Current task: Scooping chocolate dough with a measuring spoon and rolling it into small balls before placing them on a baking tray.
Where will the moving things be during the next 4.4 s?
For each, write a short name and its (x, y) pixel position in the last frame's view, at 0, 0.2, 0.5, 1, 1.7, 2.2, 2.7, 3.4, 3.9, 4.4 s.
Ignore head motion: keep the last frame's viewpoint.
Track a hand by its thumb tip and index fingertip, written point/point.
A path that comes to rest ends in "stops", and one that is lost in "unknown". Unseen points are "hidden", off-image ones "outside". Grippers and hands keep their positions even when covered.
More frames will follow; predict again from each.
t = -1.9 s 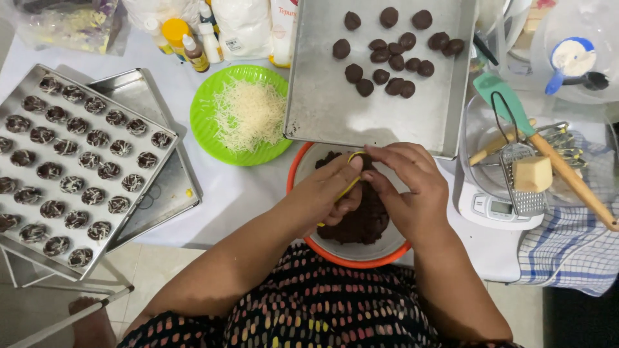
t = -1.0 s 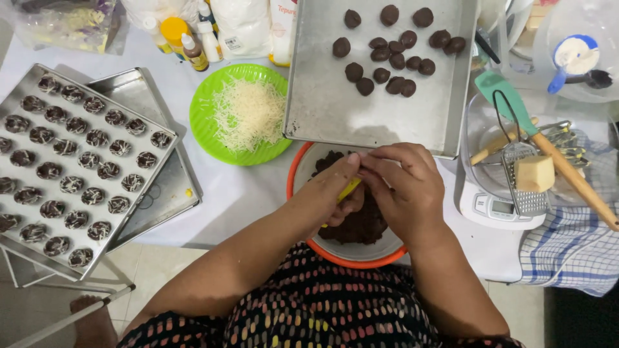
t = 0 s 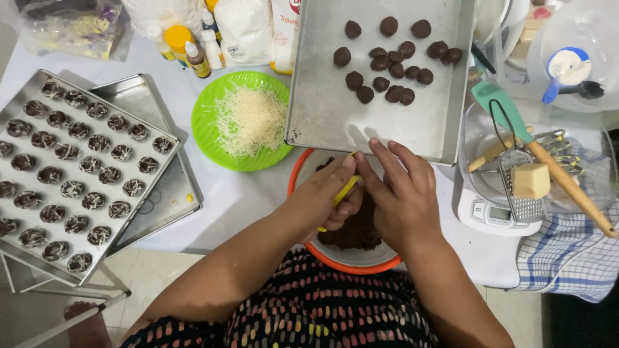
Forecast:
yellow measuring spoon: (346, 188) (343, 179) (333, 170) (339, 176) (351, 183) (344, 183) (342, 184) (345, 188) (345, 185) (345, 182)
chocolate dough ball: hidden (353, 157) (340, 150) (348, 156) (360, 164) (355, 159) (356, 165) (358, 173) (372, 169) (388, 165)
left hand: (353, 156)/(370, 160) (345, 151)/(366, 162) (326, 141)/(357, 151) (338, 149)/(355, 149) (357, 159)/(372, 164) (347, 152)/(367, 163) (348, 152)/(364, 156) (337, 153)/(371, 183) (357, 186)/(366, 195) (333, 141)/(369, 180)
right hand: (376, 170)/(356, 157) (384, 172)/(371, 150) (364, 212)/(361, 196) (372, 192)/(380, 173) (384, 170)/(386, 157) (381, 172)/(348, 157) (375, 170)/(351, 149) (377, 184)/(384, 164) (366, 186)/(358, 176) (383, 175)/(401, 138)

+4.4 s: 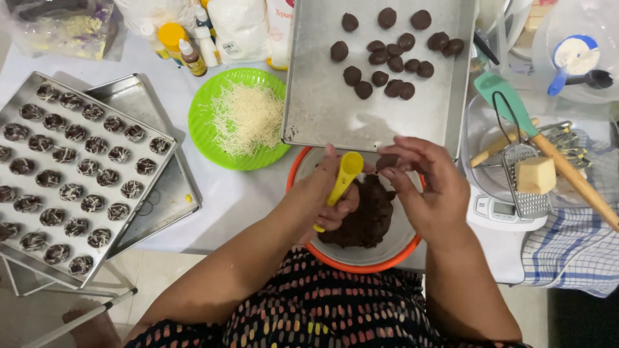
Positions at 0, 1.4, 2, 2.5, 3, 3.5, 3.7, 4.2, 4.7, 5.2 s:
yellow measuring spoon: (343, 181) (336, 170) (347, 175) (348, 189) (350, 183) (347, 184) (344, 183) (355, 186) (346, 184) (346, 188)
chocolate dough ball: (387, 162) (382, 62) stops
chocolate dough ball: hidden hidden (391, 163) (368, 169) (361, 161) (361, 163) (361, 164) (361, 166) (357, 165) (358, 169)
left hand: (331, 140)/(368, 178) (325, 138)/(366, 157) (344, 146)/(368, 168) (356, 153)/(371, 156) (352, 153)/(373, 158) (346, 151)/(367, 158) (344, 151)/(366, 153) (361, 165)/(378, 162) (338, 146)/(372, 179) (343, 158)/(362, 189)
right hand: (382, 174)/(400, 135) (381, 203)/(374, 197) (396, 174)/(393, 147) (361, 174)/(363, 155) (389, 163)/(389, 151) (379, 167)/(353, 154) (377, 171)/(351, 156) (376, 166)/(373, 164) (375, 179)/(376, 171) (368, 170)/(358, 151)

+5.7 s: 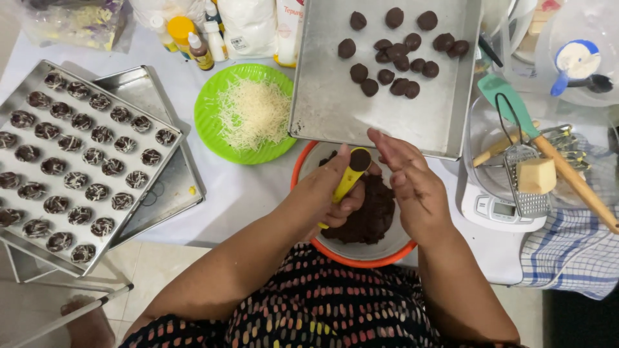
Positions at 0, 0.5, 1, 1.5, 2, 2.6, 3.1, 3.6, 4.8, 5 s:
yellow measuring spoon: (349, 179) (349, 178) (355, 185) (357, 180) (341, 174) (333, 163) (339, 165) (343, 167) (354, 173) (346, 179)
chocolate dough ball: (360, 159) (360, 158) (368, 172) (374, 162) (380, 151) (376, 4) stops
chocolate dough ball: hidden hidden hidden hidden hidden hidden hidden (384, 178) (368, 164) (359, 159)
left hand: (345, 140)/(375, 181) (341, 142)/(371, 179) (357, 162)/(371, 201) (359, 155)/(373, 189) (335, 136)/(362, 176) (327, 131)/(360, 150) (334, 134)/(367, 152) (338, 138)/(366, 156) (361, 158)/(378, 172) (350, 153)/(367, 158)
right hand: (398, 171)/(376, 139) (356, 193)/(353, 148) (358, 188)/(365, 150) (361, 161)/(357, 152) (379, 157)/(377, 141) (361, 220)/(359, 174) (370, 195)/(367, 191) (385, 187)/(382, 156) (371, 172)/(376, 159) (398, 180)/(392, 160)

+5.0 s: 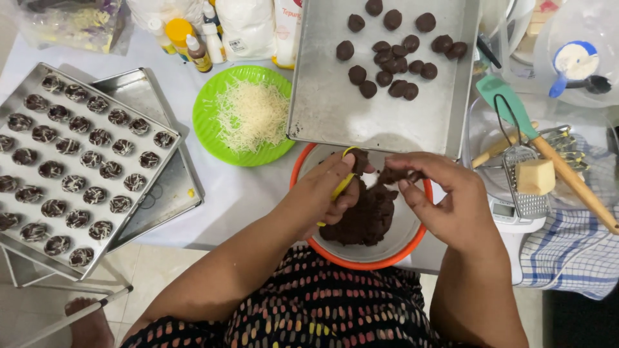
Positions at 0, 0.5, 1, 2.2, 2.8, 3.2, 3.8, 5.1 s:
left hand: (348, 154)/(366, 159) (363, 163)/(378, 169) (343, 133)/(373, 193) (354, 150)/(370, 151) (364, 163)/(377, 169) (344, 142)/(373, 174) (335, 145)/(370, 175) (329, 136)/(377, 165)
right hand: (396, 181)/(391, 162) (368, 171)/(371, 160) (389, 174)/(391, 151) (362, 180)/(363, 146) (371, 171)/(372, 165) (385, 180)/(398, 176) (362, 203)/(352, 156) (393, 168)/(387, 169)

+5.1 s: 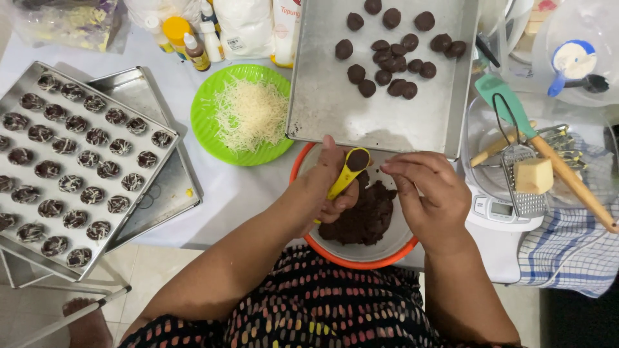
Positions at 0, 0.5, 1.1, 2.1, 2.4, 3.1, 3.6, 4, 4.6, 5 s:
yellow measuring spoon: (346, 177) (349, 179) (351, 181) (339, 167) (345, 168) (351, 168) (358, 182) (357, 176) (350, 177) (351, 180)
chocolate dough ball: (357, 159) (374, 158) (396, 156) (387, 100) stops
chocolate dough ball: hidden hidden hidden hidden hidden (395, 177) (383, 170) (369, 164) (363, 163) (358, 157)
left hand: (328, 136)/(376, 165) (359, 177)/(361, 208) (340, 150)/(370, 182) (329, 134)/(367, 155) (337, 138)/(372, 159) (345, 141)/(366, 155) (369, 152)/(377, 159) (365, 160)/(378, 169) (361, 156)/(378, 164) (358, 152)/(372, 171)
right hand: (392, 168)/(386, 169) (366, 187)/(368, 176) (406, 152)/(405, 135) (370, 228)/(367, 183) (373, 209)/(369, 193) (391, 175)/(390, 159) (376, 187)/(379, 153) (373, 169)/(373, 161) (367, 175)/(372, 157) (377, 164)/(382, 159)

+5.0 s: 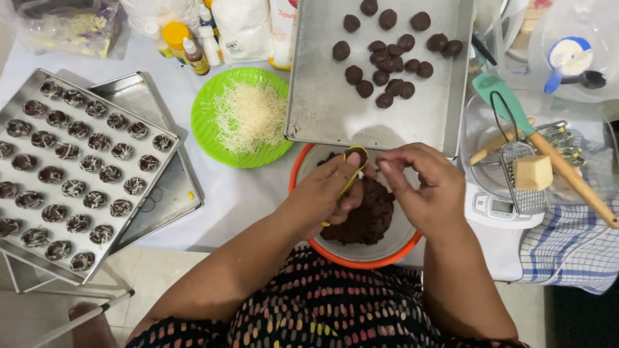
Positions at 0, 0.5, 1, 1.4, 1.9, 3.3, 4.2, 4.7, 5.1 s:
yellow measuring spoon: (350, 180) (348, 181) (352, 178) (353, 178) (347, 180) (349, 171) (334, 163) (339, 164) (348, 164)
chocolate dough ball: (357, 157) (361, 162) (360, 158) (361, 159) (358, 162) (391, 165) (380, 54) stops
left hand: (356, 152)/(371, 171) (346, 152)/(367, 183) (350, 148)/(368, 171) (351, 145)/(372, 176) (340, 143)/(374, 183) (346, 141)/(375, 164) (329, 136)/(360, 150) (336, 139)/(364, 153) (354, 154)/(365, 160)
right hand: (376, 163)/(381, 158) (364, 176)/(362, 165) (377, 181)/(372, 148) (382, 184)/(369, 146) (404, 166)/(388, 159) (393, 168)/(397, 148) (366, 221)/(368, 175) (381, 195)/(375, 192) (399, 173)/(386, 157)

